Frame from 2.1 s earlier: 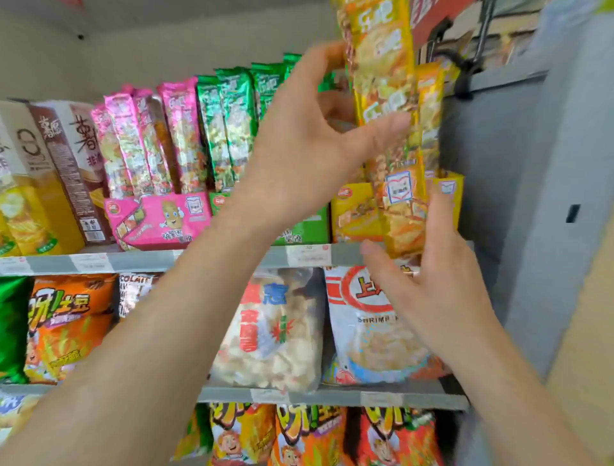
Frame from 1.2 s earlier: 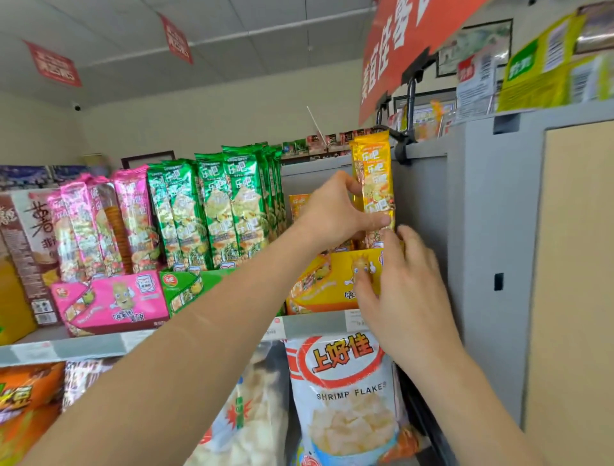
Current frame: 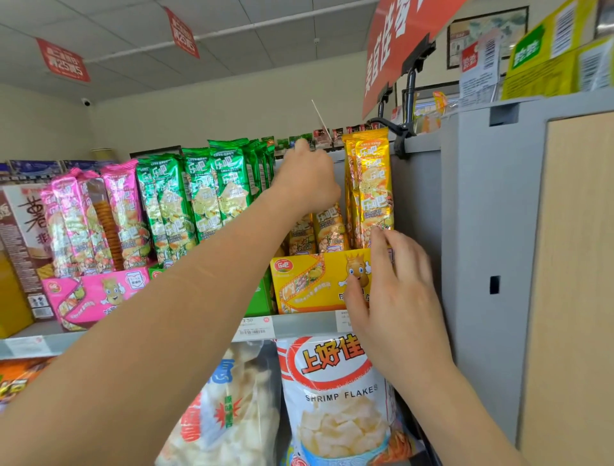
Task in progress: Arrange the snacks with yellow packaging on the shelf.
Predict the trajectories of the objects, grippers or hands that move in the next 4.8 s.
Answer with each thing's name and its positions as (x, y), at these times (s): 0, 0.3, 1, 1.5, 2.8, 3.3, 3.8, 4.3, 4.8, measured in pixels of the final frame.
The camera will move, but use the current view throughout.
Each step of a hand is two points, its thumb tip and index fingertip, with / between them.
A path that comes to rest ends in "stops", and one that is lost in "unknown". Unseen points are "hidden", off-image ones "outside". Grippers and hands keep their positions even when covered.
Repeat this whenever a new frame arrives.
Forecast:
yellow snack sleeve: (329, 219) (331, 193) (236, 185) (258, 260) (268, 292) (247, 262) (257, 249) (310, 223) (294, 91)
left hand: (323, 181)/(317, 182) (355, 171)/(333, 132) (200, 75)/(226, 57) (248, 140)/(261, 141) (219, 147)/(236, 166) (263, 213)/(257, 226) (250, 201)/(259, 201) (331, 214)/(320, 204) (322, 130)/(284, 104)
right hand: (355, 277)/(378, 234) (354, 262)/(374, 234) (281, 272)/(277, 234) (310, 305)/(269, 310) (294, 385)/(300, 315) (317, 364)/(311, 304) (323, 382)/(329, 339) (351, 337)/(351, 334) (356, 280)/(375, 232)

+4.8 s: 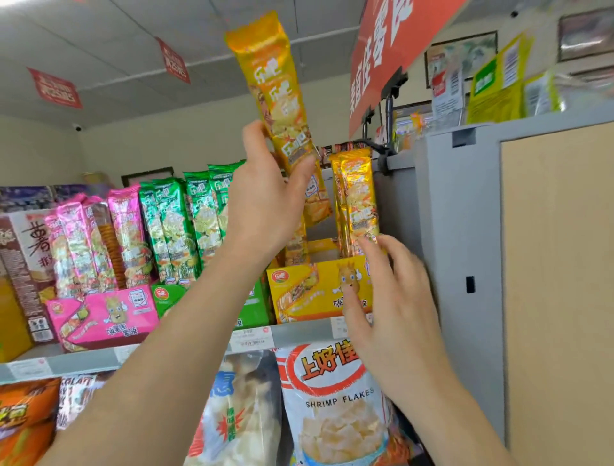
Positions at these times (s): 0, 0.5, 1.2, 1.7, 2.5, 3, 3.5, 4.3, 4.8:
yellow snack sleeve: (285, 120) (324, 211) (331, 230) stops
yellow snack sleeve: (296, 245) hidden hidden (317, 225) (254, 245) (224, 391) (200, 447) outside (204, 412)
left hand: (312, 153)/(276, 131) (339, 235)/(315, 235) (309, 231)/(296, 219) (314, 228)/(296, 203) (235, 209)/(224, 187) (123, 297)/(159, 300) (81, 371)/(90, 377) (81, 369)/(116, 369) (202, 411)/(185, 379)
right hand: (348, 286)/(363, 242) (337, 283)/(358, 237) (346, 284)/(359, 246) (345, 283)/(368, 244) (294, 321)/(297, 259) outside/(268, 404) outside outside (268, 451)/(240, 460)

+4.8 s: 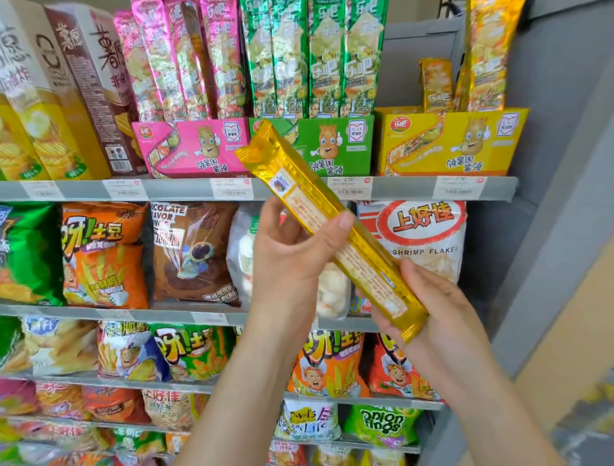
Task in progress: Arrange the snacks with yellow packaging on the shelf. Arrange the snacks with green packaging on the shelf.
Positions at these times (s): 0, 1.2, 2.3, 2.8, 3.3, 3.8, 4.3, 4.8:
yellow snack sleeve: (334, 231) (372, 148) (447, 40) (441, 76) stops
green snack sleeve: (361, 56) (361, 56) (361, 56) (361, 56) (361, 56) (361, 56) (364, 36) outside
left hand: (354, 219)/(322, 197) (426, 219)/(381, 165) (455, 75)/(425, 67) (444, 107)/(427, 102) (448, 45)/(433, 71) outside outside (324, 8)/outside
right hand: (395, 266)/(368, 270) (415, 286)/(431, 223) (466, 94)/(507, 48) (481, 82)/(492, 71) (508, 73)/(514, 35) (393, 99)/(384, 95) (331, 55)/(382, 53) outside

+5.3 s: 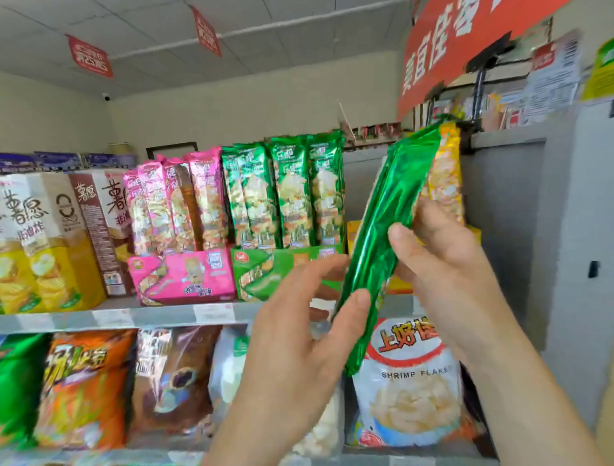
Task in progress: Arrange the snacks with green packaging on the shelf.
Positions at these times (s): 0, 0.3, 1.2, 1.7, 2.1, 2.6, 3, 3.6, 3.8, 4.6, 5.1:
green snack sleeve: (386, 240) (349, 356) outside outside outside outside (434, 431) (439, 395) (420, 363) (373, 324) (303, 170)
left hand: (368, 291)/(366, 262) (366, 418)/(355, 372) (404, 423)/(375, 362) (498, 453)/outside (440, 411)/(448, 462) (398, 385)/(408, 405) (325, 318)/(368, 381) (451, 374)/(427, 359) (410, 346)/(401, 333) (414, 322)/(344, 290) (353, 223)/(330, 189)
right hand: (389, 229)/(373, 202) (354, 335)/(347, 287) outside/(386, 426) outside/(495, 451) outside/(466, 442) outside/(418, 430) outside/(453, 439) (519, 459)/(461, 459) outside outside/(463, 401) (365, 319)/(391, 305)

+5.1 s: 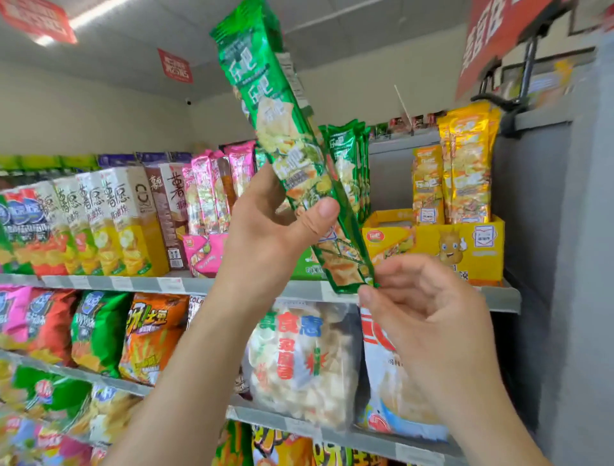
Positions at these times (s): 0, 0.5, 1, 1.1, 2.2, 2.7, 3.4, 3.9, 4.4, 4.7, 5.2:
green snack sleeve: (296, 154) (311, 86) (324, 130) (326, 141) (335, 180) stops
green snack sleeve: hidden hidden hidden hidden (354, 167) (417, 70) (439, 369) (450, 402) (446, 409) (433, 399) (424, 383)
left hand: (336, 201)/(320, 170) (319, 60)/(313, 38) (330, 105)/(304, 35) (334, 111)/(307, 50) (327, 148)/(333, 122) (316, 144)/(330, 111) (382, 243)/(398, 246) (358, 280)/(356, 266) (360, 293)/(370, 316) (351, 280)/(345, 274) (428, 348)/(410, 331)
right hand: (355, 293)/(374, 280) (349, 201)/(354, 199) (345, 211)/(348, 223) (349, 211)/(350, 230) (346, 137)/(340, 125) outside (422, 284)/(414, 254) (503, 414)/(432, 420) (502, 455)/(445, 420) outside/(445, 419) (482, 453)/(444, 408)

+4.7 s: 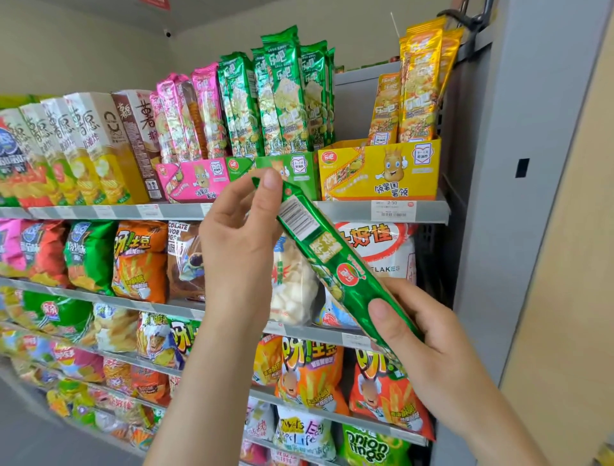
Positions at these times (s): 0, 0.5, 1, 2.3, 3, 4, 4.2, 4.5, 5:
green snack sleeve: (341, 269) (336, 258) (316, 254) (283, 261) (243, 257) (310, 96) outside outside (310, 68)
left hand: (279, 175)/(283, 178) (340, 230)/(334, 225) (331, 261)/(335, 256) (351, 315)/(334, 292) (247, 244)/(255, 245) (259, 52)/(260, 29) (281, 46)/(284, 5) (294, 69)/(297, 40) (293, 68)/outside
right hand: (374, 307)/(351, 286) (365, 298)/(351, 277) (350, 307)/(341, 300) (346, 352)/(364, 331) (289, 377)/(301, 317) (309, 107)/(301, 80) outside outside (300, 91)/(309, 82)

